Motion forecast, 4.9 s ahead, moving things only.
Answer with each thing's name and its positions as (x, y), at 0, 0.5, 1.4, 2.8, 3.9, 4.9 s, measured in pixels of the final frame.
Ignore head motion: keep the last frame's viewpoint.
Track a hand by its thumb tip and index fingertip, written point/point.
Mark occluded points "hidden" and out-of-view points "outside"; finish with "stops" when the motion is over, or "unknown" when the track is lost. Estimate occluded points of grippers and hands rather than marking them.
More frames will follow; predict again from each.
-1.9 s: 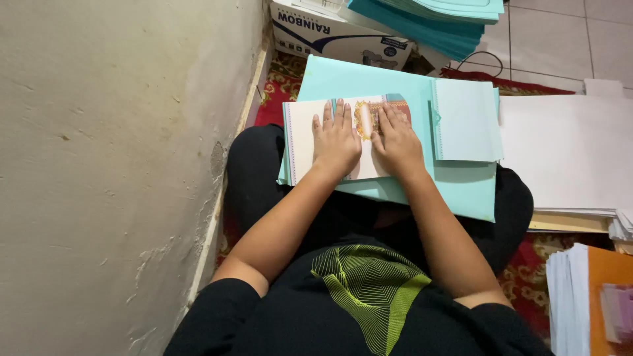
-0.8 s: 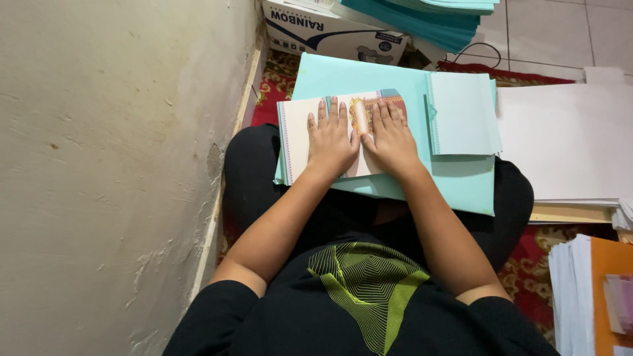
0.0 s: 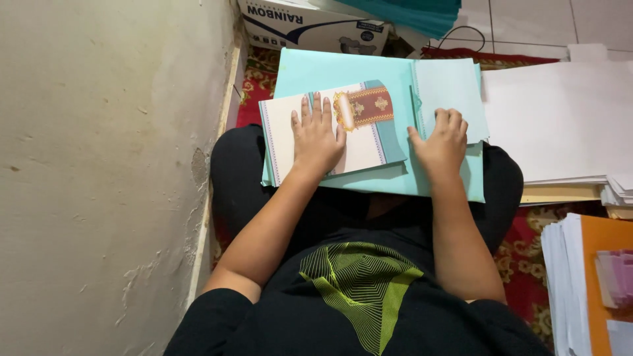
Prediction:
cream and teal folding invitation card: (449, 100) (441, 102) (326, 139) (327, 131) stops
left hand: (339, 127)/(327, 102) (337, 128)/(330, 103) (289, 145)/(283, 145) (277, 137)/(272, 138) (326, 126)/(322, 106) (329, 128)/(327, 104)
right hand: (411, 131)/(436, 115) (471, 111)/(465, 108) (385, 141)/(382, 127) (347, 148)/(352, 125) (349, 147)/(363, 117) (357, 145)/(373, 117)

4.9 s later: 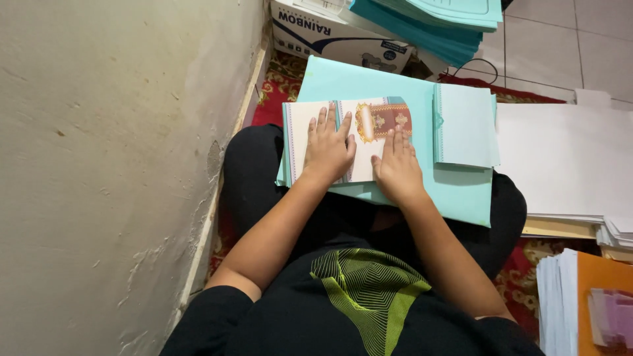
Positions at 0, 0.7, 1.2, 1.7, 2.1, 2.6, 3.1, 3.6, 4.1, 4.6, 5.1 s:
left hand: (350, 138)/(350, 115) (353, 137)/(350, 114) (352, 136)/(349, 113) (353, 141)/(348, 115) (366, 160)/(365, 137) (358, 124)/(356, 105) (356, 139)/(358, 118) (360, 149)/(361, 125) (358, 112)/(352, 94) (357, 112)/(351, 91) (355, 113)/(351, 97)
right hand: (373, 158)/(391, 133) (371, 148)/(388, 121) (373, 147)/(389, 121) (367, 133)/(386, 109) (368, 134)/(388, 109) (368, 134)/(387, 108) (370, 139)/(384, 114) (366, 123)/(374, 101) (371, 127)/(378, 106) (374, 146)/(386, 122) (418, 140)/(417, 132)

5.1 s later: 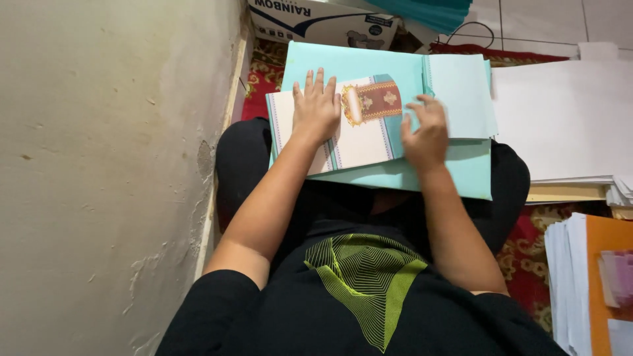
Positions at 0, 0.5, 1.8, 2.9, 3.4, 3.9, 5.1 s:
cream and teal folding invitation card: (460, 96) (460, 94) (345, 104) (336, 125) stops
left hand: (339, 95)/(334, 79) (338, 94)/(334, 81) (295, 128)/(289, 125) (338, 128)/(330, 108) (336, 128)/(330, 108) (336, 130)/(330, 109) (331, 128)/(329, 107)
right hand: (407, 116)/(406, 107) (426, 121)/(445, 109) (410, 124)/(420, 101) (384, 131)/(389, 124) (385, 128)/(389, 122) (413, 145)/(419, 103) (358, 124)/(377, 96)

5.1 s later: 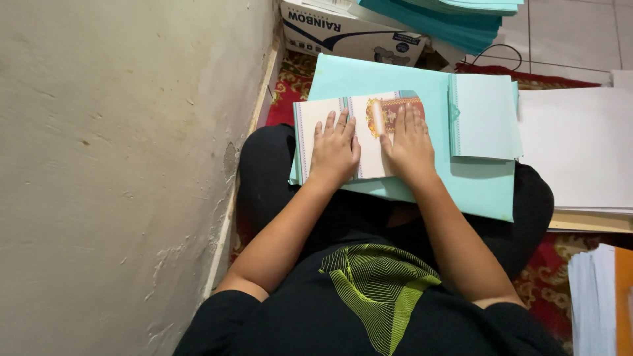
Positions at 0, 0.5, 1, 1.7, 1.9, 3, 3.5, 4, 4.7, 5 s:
left hand: (355, 139)/(354, 119) (354, 141)/(354, 120) (354, 141)/(355, 119) (369, 117)/(354, 95) (368, 109)/(350, 87) (370, 137)/(360, 114) stops
right hand: (382, 137)/(401, 111) (378, 122)/(394, 97) (383, 138)/(396, 110) (384, 136)/(397, 109) (383, 137)/(397, 109) (385, 160)/(396, 131) (379, 134)/(393, 108) (379, 143)/(396, 114) (452, 137)/(453, 121) (451, 145)/(474, 131)

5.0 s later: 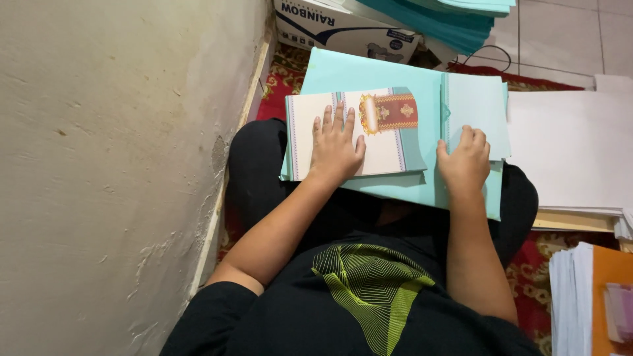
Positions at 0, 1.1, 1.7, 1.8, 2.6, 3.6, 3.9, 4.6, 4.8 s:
cream and teal folding invitation card: (476, 115) (468, 116) (399, 122) (384, 127) (358, 135) (351, 131) stops
left hand: (361, 139)/(352, 112) (364, 140)/(353, 112) (353, 125)/(337, 107) (331, 120)/(321, 112) (309, 150)/(302, 145) (298, 148)/(295, 148) (302, 144)/(291, 128) (352, 131)/(351, 106) (354, 131)/(351, 106)
right hand: (442, 144)/(465, 130) (478, 133)/(482, 136) (443, 147)/(446, 136) (438, 146)/(438, 136) (404, 161)/(423, 120) (353, 150)/(356, 124) (350, 153)/(351, 125) (380, 135)/(388, 109) (383, 135)/(394, 110)

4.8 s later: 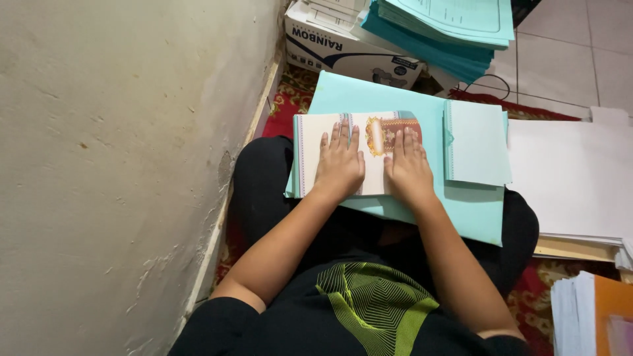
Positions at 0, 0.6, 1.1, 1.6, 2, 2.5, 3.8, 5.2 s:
left hand: (360, 152)/(357, 127) (364, 132)/(350, 110) (362, 134)/(349, 111) (372, 175)/(367, 148) (364, 127)/(357, 108) (363, 163)/(363, 141) (370, 164)/(366, 139) (360, 153)/(356, 127)
right hand: (388, 156)/(399, 132) (389, 165)/(404, 139) (382, 145)/(397, 123) (383, 159)/(400, 133) (385, 161)/(402, 134) (384, 160)/(401, 135) (379, 163)/(388, 136) (397, 176)/(401, 160)

